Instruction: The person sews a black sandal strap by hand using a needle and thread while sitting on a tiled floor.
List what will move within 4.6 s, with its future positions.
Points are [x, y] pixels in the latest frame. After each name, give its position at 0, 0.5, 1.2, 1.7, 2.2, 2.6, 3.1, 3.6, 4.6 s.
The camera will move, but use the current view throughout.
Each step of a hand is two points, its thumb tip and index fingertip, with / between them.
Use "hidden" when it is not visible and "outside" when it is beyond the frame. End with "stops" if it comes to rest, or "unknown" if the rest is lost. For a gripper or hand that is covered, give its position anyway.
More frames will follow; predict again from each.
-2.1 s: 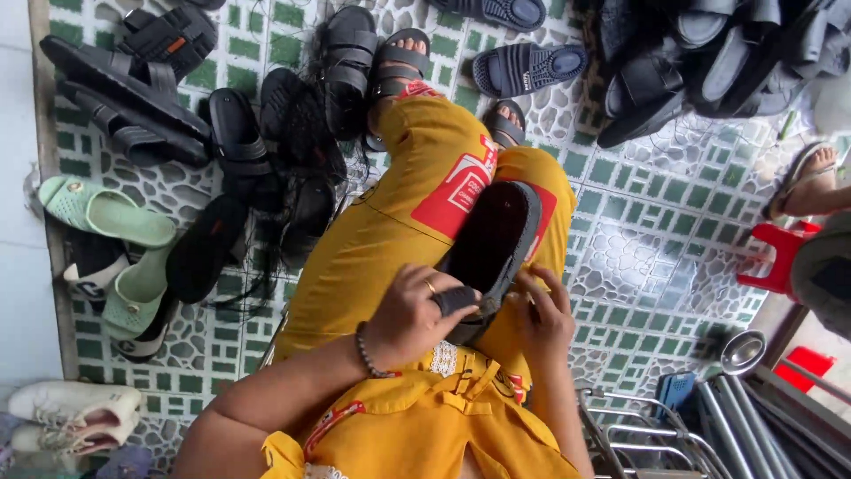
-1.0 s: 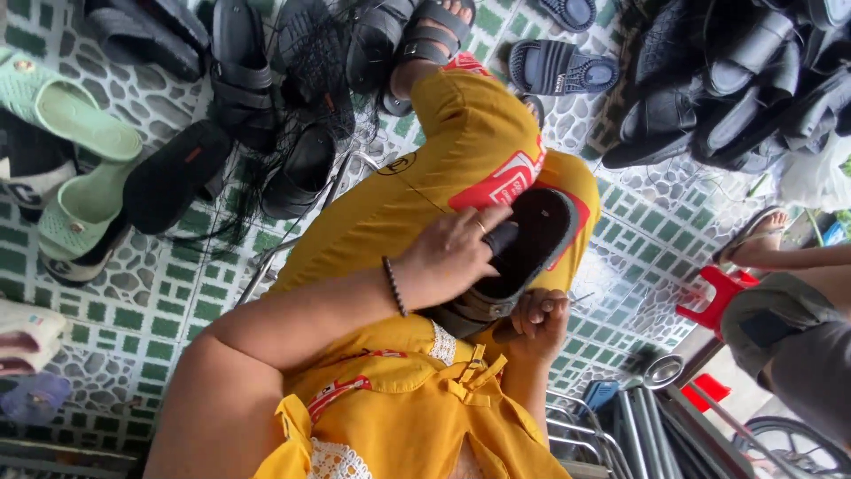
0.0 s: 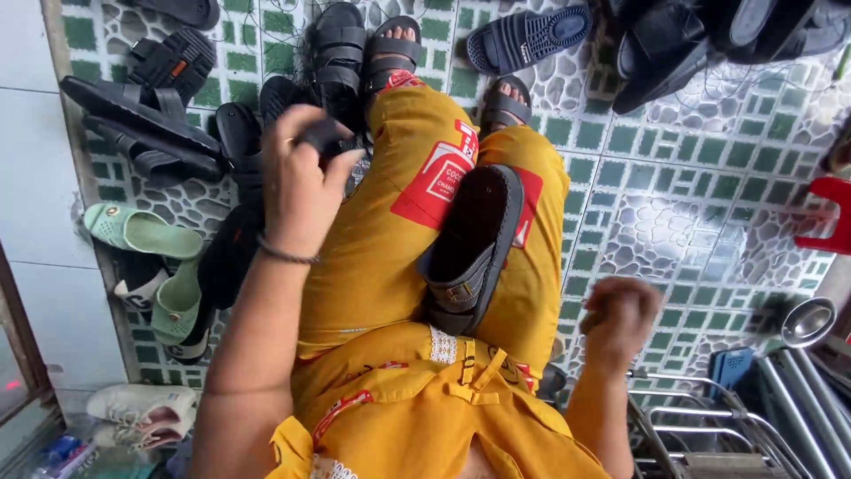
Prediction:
stitching needle awl: [519, 272] [499, 271] [497, 270] [495, 272] hidden hidden hidden [545, 291] [504, 262]
left hand: [369, 152]/[362, 145] [474, 289]/[458, 269] [425, 279]/[416, 260] [464, 270]/[456, 266] [451, 202]/[438, 204] [464, 233]/[450, 243] [247, 167]/[236, 127] [493, 242]/[504, 234] [484, 244]/[480, 211]
right hand: [626, 289]/[609, 280] [509, 288]/[493, 265] [486, 285]/[495, 262] [501, 286]/[497, 265] [535, 304]/[553, 274] [537, 284]/[554, 266] [733, 323]/[720, 325] [520, 296]/[511, 296] [515, 281]/[500, 254]

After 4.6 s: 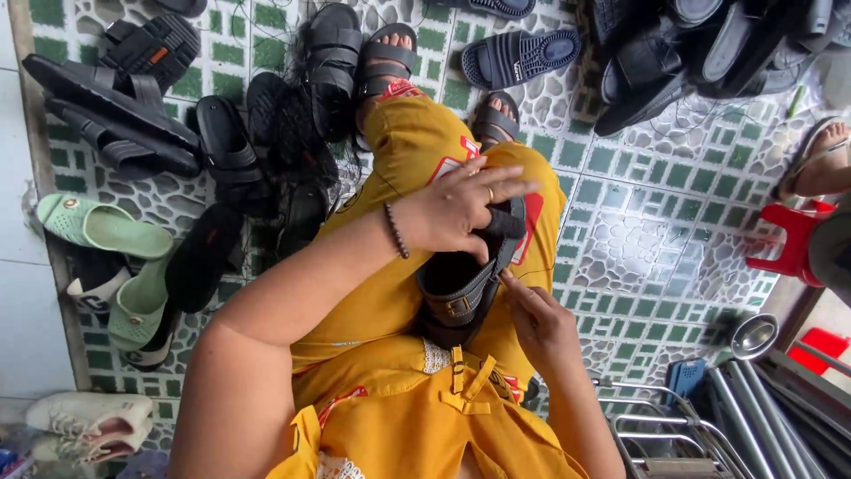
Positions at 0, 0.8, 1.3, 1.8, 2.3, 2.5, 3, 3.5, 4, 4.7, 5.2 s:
stitching needle awl: [505, 278] [504, 279] [502, 288] [512, 306] [521, 322] [519, 317] [515, 305] [510, 294] [548, 290] [519, 286] [496, 282]
black sewing thread: hidden hidden hidden [530, 283] [525, 292] [524, 295] [519, 304] hidden hidden [513, 293] [417, 171]
left hand: [488, 261]/[485, 228] [462, 266]/[459, 239] [478, 274]/[457, 266] [471, 264]/[460, 269] [506, 261]/[490, 262] [479, 269]/[497, 250] [239, 168]/[230, 143] [458, 284]/[451, 265] [522, 214]/[528, 207] [412, 211]/[397, 188] [477, 293]/[465, 280]
right hand: [515, 297]/[503, 271] [500, 291]/[504, 276] [499, 296]/[498, 276] [586, 313]/[578, 277] [496, 316]/[505, 297] [540, 334]/[537, 321] [654, 380]/[653, 381] [496, 298]/[509, 282] [524, 288]/[510, 300] [548, 307]/[538, 289] [515, 304]/[500, 281]

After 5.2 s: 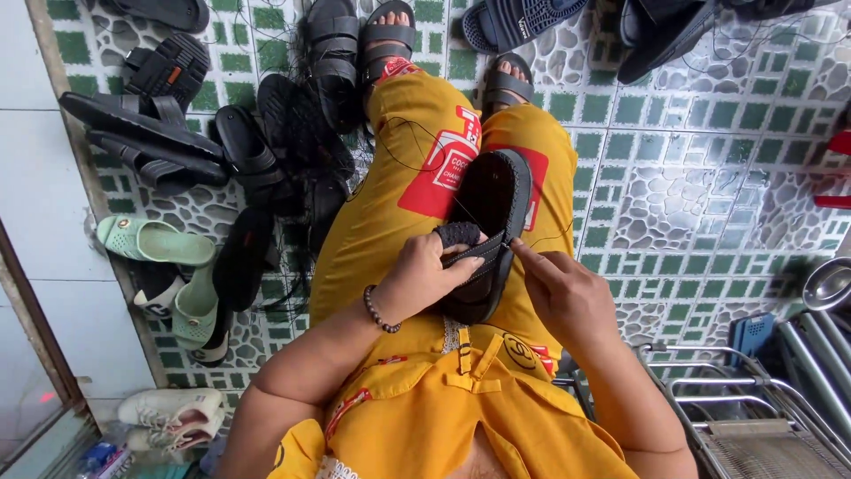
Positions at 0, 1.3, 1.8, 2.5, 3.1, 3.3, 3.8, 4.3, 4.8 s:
stitching needle awl: [511, 247] [512, 256] hidden hidden [542, 268] [544, 278] [530, 270] [523, 239] [520, 233]
black sewing thread: [415, 144] hidden [552, 238] hidden hidden hidden hidden hidden hidden
left hand: [490, 260]/[478, 249] [485, 260]/[464, 256] [461, 183]/[469, 180] [377, 174]/[370, 181] [464, 245]/[453, 233] [481, 244]/[502, 237] [498, 164]/[505, 166] [493, 207]/[497, 167] [518, 222]/[501, 185]
right hand: [533, 268]/[514, 245] [518, 268]/[512, 248] [571, 294]/[570, 256] [546, 255]/[550, 232] [537, 263]/[545, 245] [526, 278]/[518, 276] [541, 236]/[529, 249] [537, 258]/[525, 235] [540, 256]/[522, 232]

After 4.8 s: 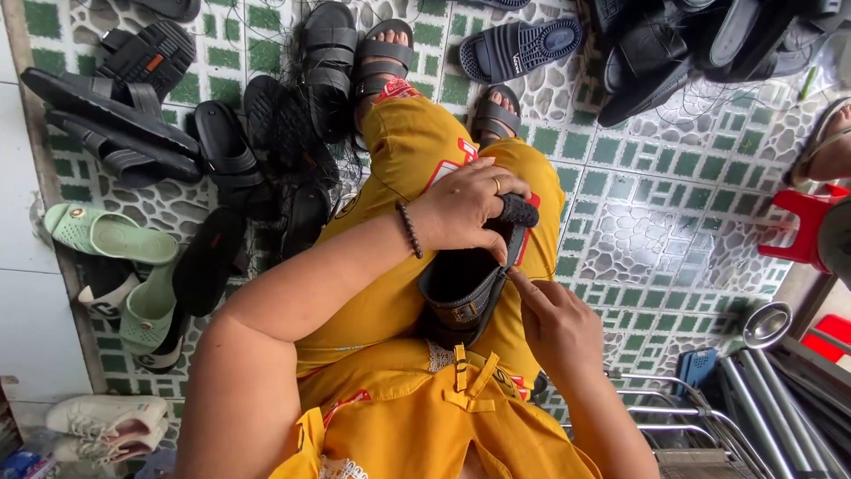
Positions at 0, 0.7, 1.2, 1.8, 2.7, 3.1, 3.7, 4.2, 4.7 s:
black buckled sandal: [473, 271] [472, 266] [463, 254] [478, 266] [469, 274] [473, 278] [465, 277] [506, 244] [517, 244]
stitching needle awl: [509, 271] [530, 290] [503, 273] [512, 290] [530, 352] [528, 279] [557, 279] [580, 279] [587, 276]
black sewing thread: hidden hidden hidden hidden hidden [466, 250] [450, 241] [437, 234] [421, 219]
left hand: [508, 260]/[494, 222] [514, 256]/[515, 212] [437, 292]/[432, 271] [472, 278]/[464, 274] [478, 260]/[461, 259] [452, 241]/[430, 240] [462, 318]/[442, 307] [478, 316]/[465, 326] [467, 317]/[461, 325]
right hand: [527, 295]/[512, 271] [517, 300]/[516, 273] [505, 288]/[505, 270] [493, 294]/[509, 272] [500, 338]/[506, 317] [513, 279]/[538, 257] [598, 309]/[611, 293] [577, 280]/[558, 284] [571, 274]/[566, 289]

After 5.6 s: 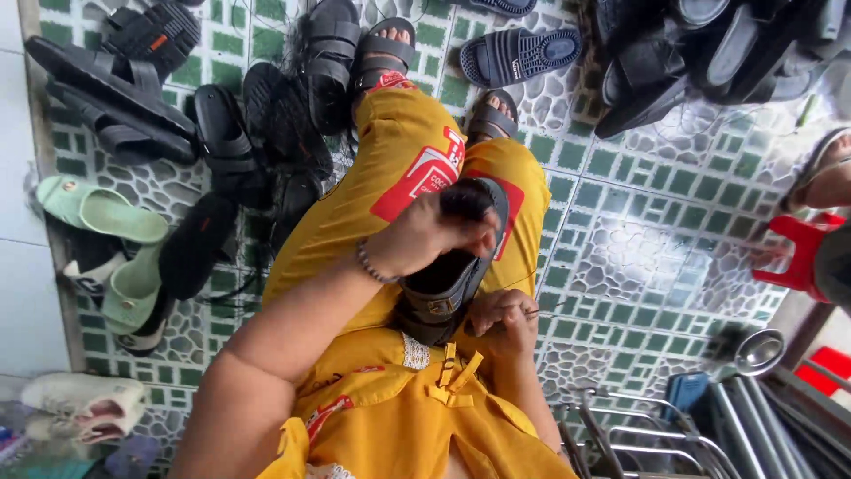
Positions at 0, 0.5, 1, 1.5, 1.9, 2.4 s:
stitching needle awl: [532, 311] [508, 289] [482, 265] [472, 260] [473, 271] [480, 271]
black sewing thread: [436, 215] [458, 221] [443, 215] [438, 215] hidden hidden
left hand: [487, 230]/[491, 226] [473, 145]/[475, 139] [459, 279]/[439, 266] [453, 271]/[440, 272] [424, 246]/[411, 232] [456, 262]/[440, 257]
right hand: [513, 312]/[499, 320] [542, 275]/[526, 279] [499, 289]/[485, 262] [477, 278]/[474, 263] [472, 286]/[478, 264] [480, 287]/[483, 266]

